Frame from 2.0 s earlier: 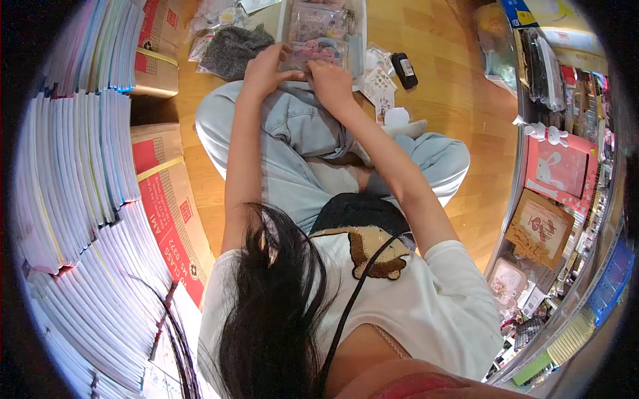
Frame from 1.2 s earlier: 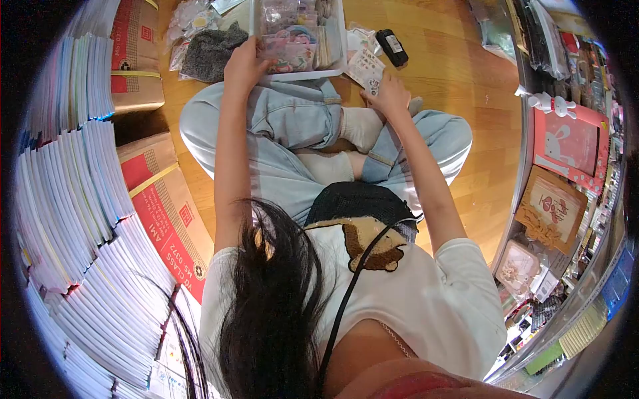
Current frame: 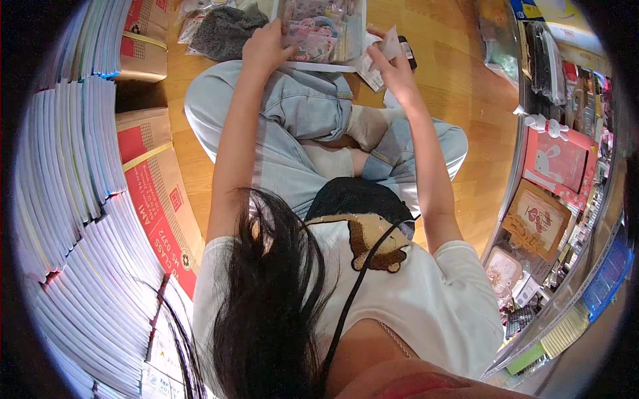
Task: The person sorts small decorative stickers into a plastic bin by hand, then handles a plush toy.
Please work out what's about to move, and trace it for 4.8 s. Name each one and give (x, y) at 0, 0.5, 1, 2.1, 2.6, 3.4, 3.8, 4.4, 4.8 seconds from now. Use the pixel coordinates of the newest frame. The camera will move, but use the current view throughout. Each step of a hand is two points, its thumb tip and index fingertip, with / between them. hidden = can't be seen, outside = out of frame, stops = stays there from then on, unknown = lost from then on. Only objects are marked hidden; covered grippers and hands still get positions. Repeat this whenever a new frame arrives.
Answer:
white-backed sticker card: (385, 49) (330, 40) (315, 44) hidden hidden hidden hidden hidden hidden
small green and purple sticker packet: hidden hidden hidden (390, 50) (374, 62) (384, 72) (388, 85) (323, 52) (304, 52)
left hand: (294, 47)/(281, 32) (293, 48)/(280, 31) (294, 47)/(280, 30) (347, 46)/(344, 31) (382, 83)/(384, 69) (390, 85)/(390, 72) (381, 99)/(390, 91) (300, 56)/(308, 47) (298, 46)/(301, 38)
right hand: (366, 48)/(369, 35) (331, 43)/(335, 28) (324, 52)/(327, 40) (417, 80)/(418, 73) (423, 90)/(419, 84) (423, 88)/(419, 83) (392, 88)/(381, 85) (344, 56)/(344, 46) (314, 50)/(320, 45)

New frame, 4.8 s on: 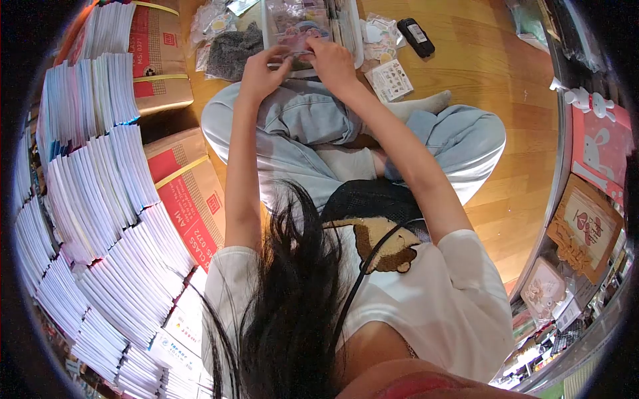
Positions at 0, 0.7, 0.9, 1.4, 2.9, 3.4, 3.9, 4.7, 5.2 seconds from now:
white sheet of small brown stickers: (389, 81) (389, 81) (389, 81) (389, 81) (386, 79) (415, 67) (334, 49) (328, 57) (316, 68)
left hand: (287, 58)/(289, 48) (283, 68)/(272, 59) (284, 67)/(276, 57) (291, 63)/(284, 40) (295, 62)/(284, 41) (296, 60)/(283, 40) (297, 58)/(283, 37) (300, 59)/(282, 36) (298, 61)/(288, 46)
right hand: (305, 57)/(310, 50) (312, 56)/(309, 52) (309, 56)/(308, 53) (313, 54)/(312, 51) (391, 91)/(404, 75) (422, 76)/(421, 73) (339, 47)/(332, 41) (324, 57)/(320, 55) (332, 73)/(328, 73)

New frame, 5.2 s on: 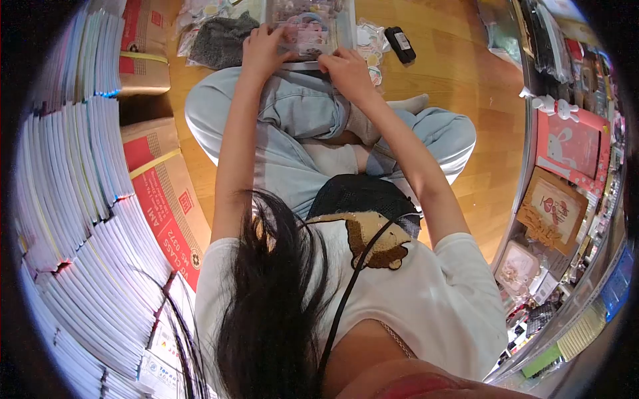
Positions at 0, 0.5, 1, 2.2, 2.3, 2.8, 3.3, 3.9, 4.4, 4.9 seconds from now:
teal and orange sticker packet: (374, 76) (374, 76) (374, 76) (403, 60) (410, 44) outside outside outside hidden hidden
sticker packet with yellow circle: (372, 59) (372, 59) (372, 59) (372, 59) (372, 59) (372, 59) (372, 59) (372, 59) (372, 59) (386, 59)
left hand: (293, 53)/(286, 37) (294, 51)/(285, 37) (294, 54)/(287, 38) (340, 1)/outside (336, 6)/outside (332, 5)/outside (334, 6)/(329, 1) (332, 6)/outside stops
right hand: (330, 68)/(327, 67) (328, 60)/(325, 52) (324, 62)/(319, 55) (416, 64)/(416, 59) (424, 44)/(422, 40) outside outside outside (385, 43)/(396, 54) (396, 57)/(399, 59)

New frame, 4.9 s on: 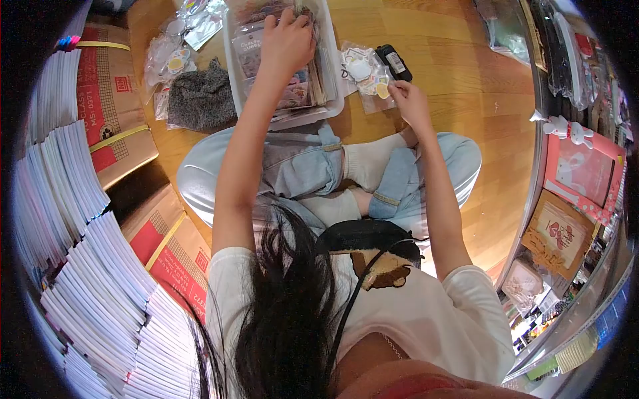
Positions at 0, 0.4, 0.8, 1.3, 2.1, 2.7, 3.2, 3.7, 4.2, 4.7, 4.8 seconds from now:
sticker packet with yellow circle: (378, 88) (411, 89) (396, 113) (381, 14) outside (304, 8) (305, 4) (306, 7) hidden hidden hidden
white and red sticker packet: (358, 68) (358, 68) (358, 68) (358, 68) (358, 68) (358, 68) (358, 68) (358, 68) (357, 76) (353, 105) (359, 106)
left hand: (307, 38)/(308, 24) (353, 38)/(344, 20) (387, 105)/(385, 100) (325, 25)/(315, 15) (322, 34)/(313, 29) (330, 31)/(318, 34) (325, 30)/(316, 16) (325, 31)/(313, 34) (326, 23)/(317, 26) (339, 22)/(340, 19) (339, 21)/(341, 18)
right hand: (390, 85)/(393, 84) (428, 92)/(424, 92) (413, 113)/(405, 109) (402, 12)/(398, 16) outside outside (313, 4)/outside (304, 6)/outside (360, 92)/(360, 68) (364, 119)/(356, 94) (366, 113)/(362, 94)

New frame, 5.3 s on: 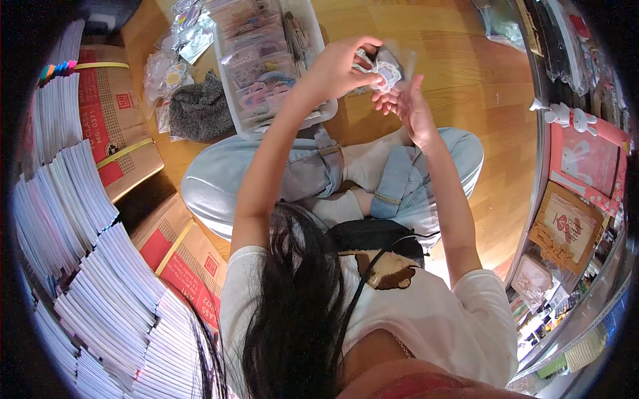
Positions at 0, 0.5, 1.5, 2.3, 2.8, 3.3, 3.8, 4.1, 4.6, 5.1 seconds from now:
white and red sticker packet: (385, 73) (357, 17) (291, 9) hidden hidden hidden hidden hidden hidden hidden
green multicolored sticker packet: (356, 71) (356, 71) (356, 71) (356, 71) (356, 71) (356, 71) (359, 72) (364, 74) (312, 9) (290, 19)
left hand: (381, 76)/(383, 48) (321, 36)/(304, 24) (316, 41)/(300, 38) (314, 40)/(302, 43) (312, 48)/(304, 48) (308, 45)/(301, 43) (307, 39)/(295, 35) (311, 39)/(299, 30) (313, 41)/(304, 39) (315, 41)/(305, 42)
right hand: (412, 75)/(377, 86) (370, 15)/(373, 19) (296, 11)/outside (291, 21)/(283, 11) (308, 26)/(311, 22) (297, 17)/(291, 11) (354, 80)/(370, 63) (361, 79)/(376, 68) (317, 9)/(326, 2) (296, 12)/outside

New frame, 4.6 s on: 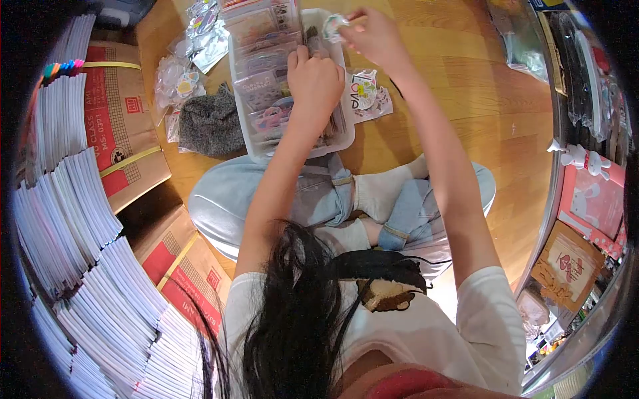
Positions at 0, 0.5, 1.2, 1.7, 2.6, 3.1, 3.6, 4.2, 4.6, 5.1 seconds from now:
green multicolored sticker packet: (335, 27) (310, 35) (311, 37) hidden hidden hidden hidden hidden hidden hidden
white-backed die-cut sticker packet: (366, 92) (366, 92) (366, 92) (366, 92) (375, 122) (425, 120) (434, 134) (352, 198) (314, 159) (291, 165)
left hand: (334, 63)/(325, 59) (336, 64)/(326, 63) (335, 68)/(325, 69) (337, 64)/(326, 67) (323, 116)/(332, 106) (341, 159)/(341, 145) (352, 173)/(351, 157) (316, 205)/(321, 193) (293, 163)/(297, 152) (289, 162)/(271, 152)
right hand: (341, 28)/(350, 21) (318, 28)/(324, 13) (318, 39)/(319, 28) (314, 36)/(313, 26) (379, 136)/(375, 110) (433, 128)/(419, 116) (439, 139)/(424, 128) (380, 200)/(373, 186) (340, 166)/(335, 154) (322, 176)/(311, 159)

